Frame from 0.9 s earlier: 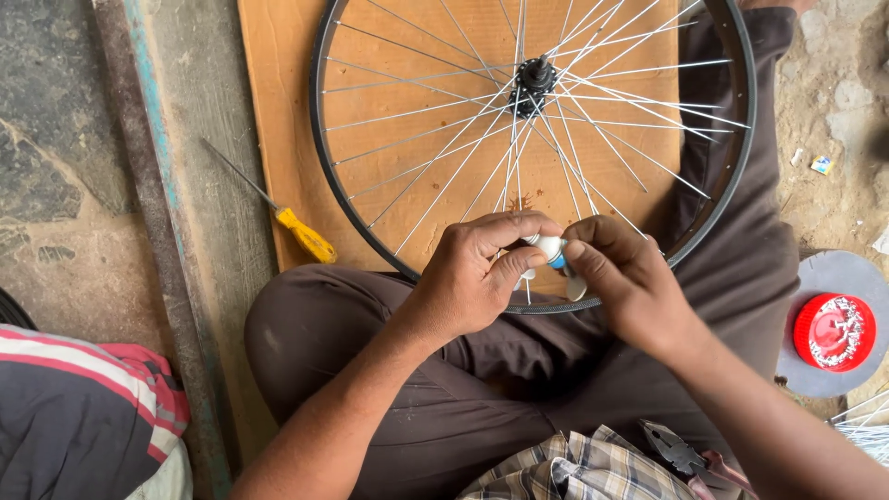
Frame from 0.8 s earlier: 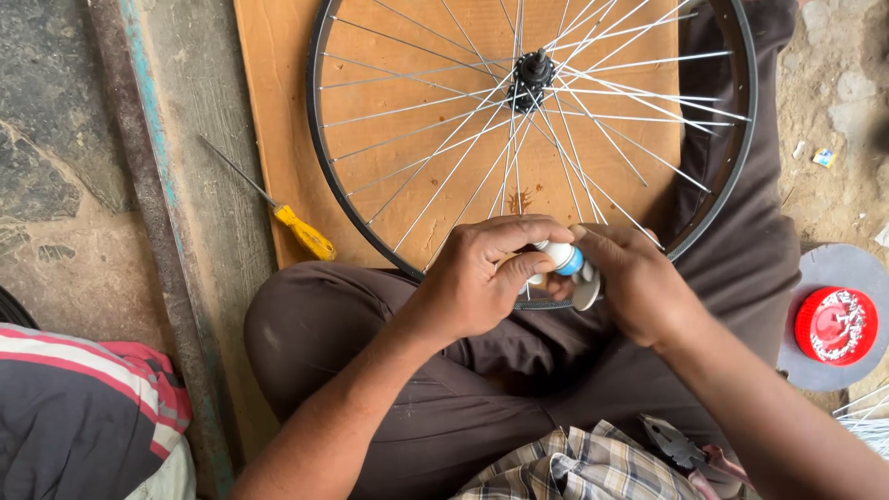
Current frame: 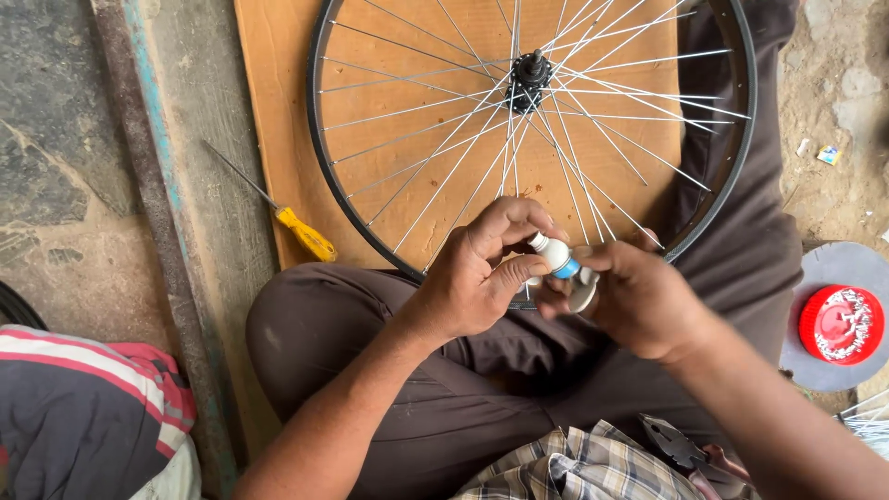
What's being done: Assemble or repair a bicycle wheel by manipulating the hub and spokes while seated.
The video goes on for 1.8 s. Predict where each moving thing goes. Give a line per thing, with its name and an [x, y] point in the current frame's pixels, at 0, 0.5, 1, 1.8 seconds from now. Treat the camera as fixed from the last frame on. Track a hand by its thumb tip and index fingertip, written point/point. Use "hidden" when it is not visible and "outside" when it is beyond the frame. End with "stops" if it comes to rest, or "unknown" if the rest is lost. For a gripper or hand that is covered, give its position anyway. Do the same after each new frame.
white and blue plastic tap: [561, 261] [552, 245] [524, 240] [443, 189]
left hand: [547, 258]/[548, 225] [539, 251]/[528, 185] [518, 234]/[510, 187] [430, 178]/[424, 146]
right hand: [588, 250]/[557, 268] [582, 234]/[562, 234] [579, 258]/[587, 244] [605, 237]/[599, 231]

